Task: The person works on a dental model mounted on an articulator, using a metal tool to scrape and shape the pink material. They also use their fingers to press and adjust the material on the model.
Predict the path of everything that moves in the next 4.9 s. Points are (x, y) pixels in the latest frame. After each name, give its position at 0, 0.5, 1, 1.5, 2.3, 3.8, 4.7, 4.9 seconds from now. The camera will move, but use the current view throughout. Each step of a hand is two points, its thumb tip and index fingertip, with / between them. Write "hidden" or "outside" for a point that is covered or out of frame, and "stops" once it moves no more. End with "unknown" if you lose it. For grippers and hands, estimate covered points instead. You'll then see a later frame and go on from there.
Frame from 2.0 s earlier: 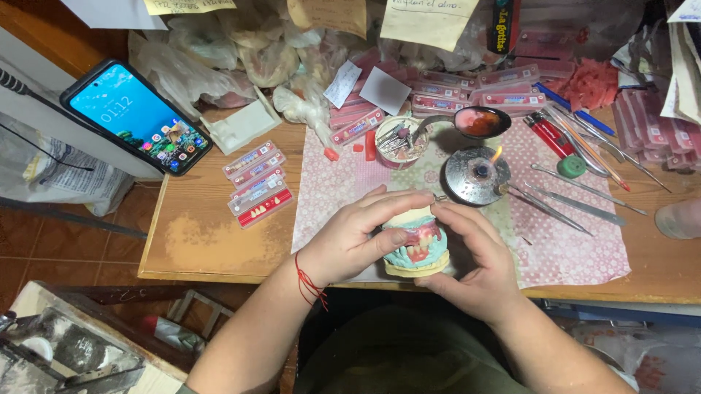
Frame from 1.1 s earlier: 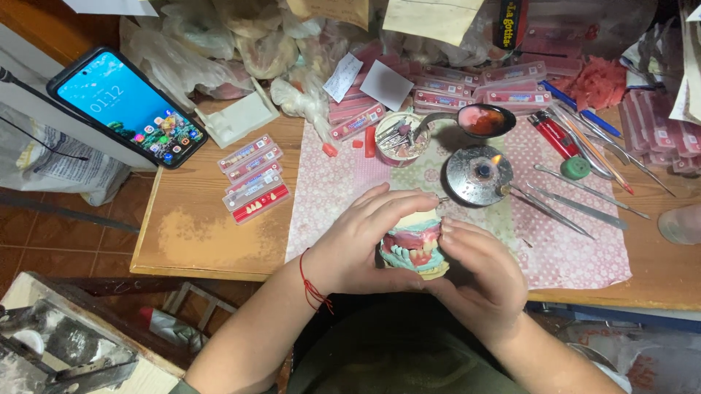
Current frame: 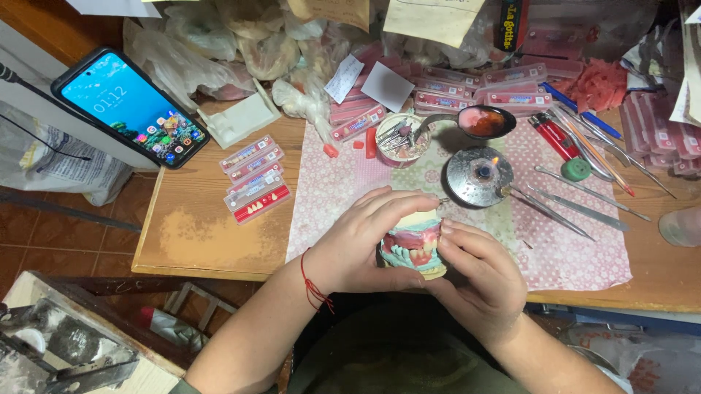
left hand: (425, 279)/(432, 204) (424, 281)/(431, 205) (423, 282)/(430, 206) (423, 283)/(430, 206) (425, 283)/(430, 205) (403, 295)/(410, 203) (400, 293)/(407, 209) (402, 293)/(406, 209)
right hand: (423, 279)/(443, 244) (423, 281)/(446, 241) (424, 279)/(442, 244) (426, 279)/(447, 244) (424, 278)/(442, 247) (440, 275)/(482, 228) (563, 222)/(559, 223) (562, 224)/(569, 198)

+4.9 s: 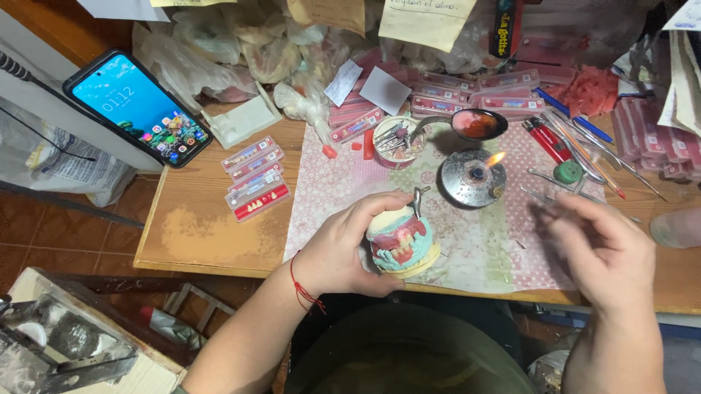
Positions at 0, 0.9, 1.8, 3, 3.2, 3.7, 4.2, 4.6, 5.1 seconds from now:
dental model on metal articulator: (401, 241) (418, 212) (411, 220) (419, 222) (419, 223) (416, 223) (412, 223) stops
double-ended metal wax spatula: (559, 208) (560, 143) (501, 220) (557, 177) (558, 179) (519, 207) (499, 219) (502, 224) (493, 224)
left hand: (398, 287)/(402, 204) (433, 252)/(398, 174) (428, 267)/(389, 189) (433, 269)/(394, 191) (433, 270)/(395, 192) (432, 273)/(391, 192) (428, 274)/(388, 192) stops
right hand: (555, 222)/(561, 197) (565, 136)/(549, 136) (516, 223)/(494, 215) (575, 168)/(552, 170) (576, 169)/(552, 171) (537, 202)/(511, 205) (515, 220)/(491, 214) (518, 224)/(497, 220) (505, 226)/(482, 218)

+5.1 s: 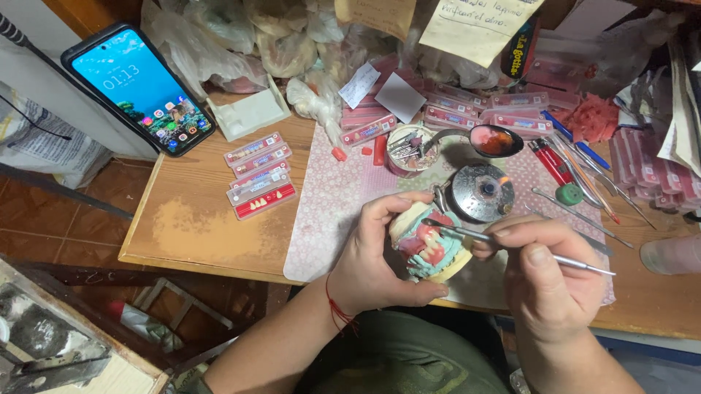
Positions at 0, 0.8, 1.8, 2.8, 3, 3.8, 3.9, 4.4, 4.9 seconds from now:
double-ended metal wax spatula: (518, 247) (525, 252) (585, 205) (532, 256) (531, 258) (511, 281) (511, 278) (518, 270) (531, 271)
right hand: (531, 250)/(504, 240) (533, 255)/(513, 240) (583, 195)/(556, 195) (537, 257)/(510, 245) (538, 260)/(514, 246) (512, 283)/(490, 268) (512, 278)/(488, 263) (515, 266)/(496, 256) (517, 266)/(500, 258)

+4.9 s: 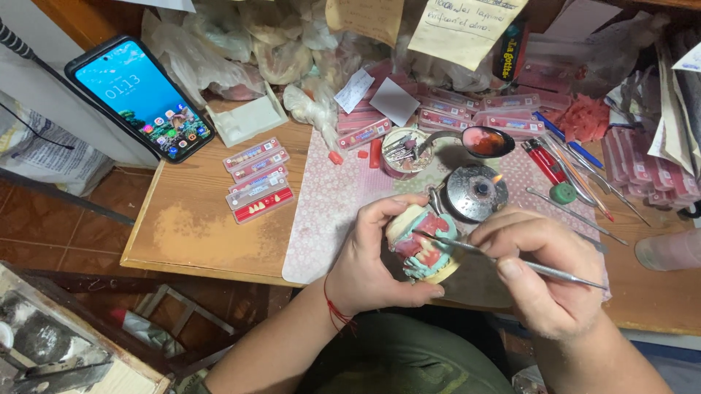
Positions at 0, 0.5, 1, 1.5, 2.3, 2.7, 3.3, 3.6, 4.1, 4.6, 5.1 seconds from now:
dental model on metal articulator: (423, 242) (424, 242) (433, 244) (421, 237) (412, 241) (404, 242) (408, 241) (406, 232) (403, 227) stops
double-ended metal wax spatula: (509, 259) (515, 260) (604, 205) (596, 181) (548, 234) (543, 236) stops
left hand: (439, 292)/(403, 209) (440, 291)/(403, 210) (440, 292)/(409, 211) (417, 283)/(416, 197) (399, 284)/(417, 209) (391, 287)/(415, 207) (407, 242)/(417, 199) (406, 227)/(404, 179) (404, 211)/(398, 169) (395, 212)/(393, 172) (392, 199)/(383, 176)
right hand: (507, 261)/(491, 254) (509, 262)/(497, 252) (600, 195)/(576, 188) (583, 176)/(567, 172) (539, 234)/(536, 225) (531, 231)/(536, 222) (464, 268)/(467, 258) (448, 250)/(438, 227) (429, 270)/(436, 211) (430, 278)/(448, 209) (536, 231)/(542, 225)

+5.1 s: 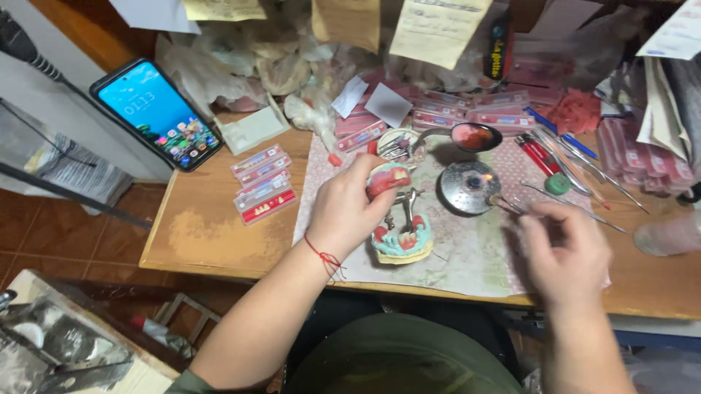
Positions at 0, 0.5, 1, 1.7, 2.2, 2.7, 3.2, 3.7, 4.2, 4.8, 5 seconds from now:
dental model on metal articulator: (399, 217) (401, 241) (399, 244) (399, 249) (397, 248) (398, 249) (397, 248) (396, 246) (400, 230) (406, 219) (406, 219)
double-ended metal wax spatula: (531, 219) (565, 214) (561, 148) (544, 164) (487, 221) (499, 237) (493, 232) (494, 234) (564, 165) (560, 188) (540, 217)
left hand: (389, 191)/(380, 170) (400, 219)/(402, 192) (403, 227)/(402, 196) (410, 235)/(403, 202) (409, 236)/(402, 201) (403, 233)/(401, 200) (396, 228)/(399, 198) (398, 229)/(395, 194) (390, 207)/(393, 176) (400, 197)/(398, 175) (408, 197)/(400, 175)
right hand: (530, 217)/(535, 211) (547, 225)/(543, 206) (576, 143)/(548, 139) (568, 157)/(544, 160) (506, 224)/(483, 221) (520, 247)/(499, 239) (514, 242)/(491, 232) (512, 244)/(491, 235) (575, 167)/(563, 157) (565, 220)/(552, 176) (544, 219)/(544, 212)

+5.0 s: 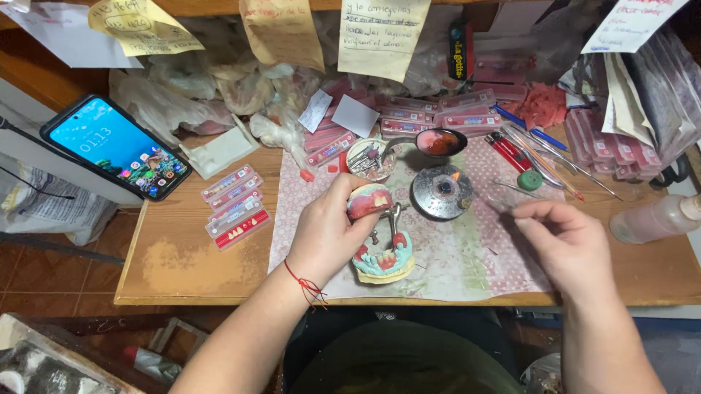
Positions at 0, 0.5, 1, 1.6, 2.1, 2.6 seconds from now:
left hand: (376, 212)/(367, 190) (358, 233)/(344, 185) (174, 244)/(181, 234) (227, 244)/(229, 248) (237, 240)/(237, 244) (236, 246)/(233, 248)
right hand: (518, 220)/(517, 213) (507, 223)/(507, 216) (394, 349)/(376, 333) (242, 308)/(260, 275) (240, 311)/(261, 276) (251, 313)/(255, 269)

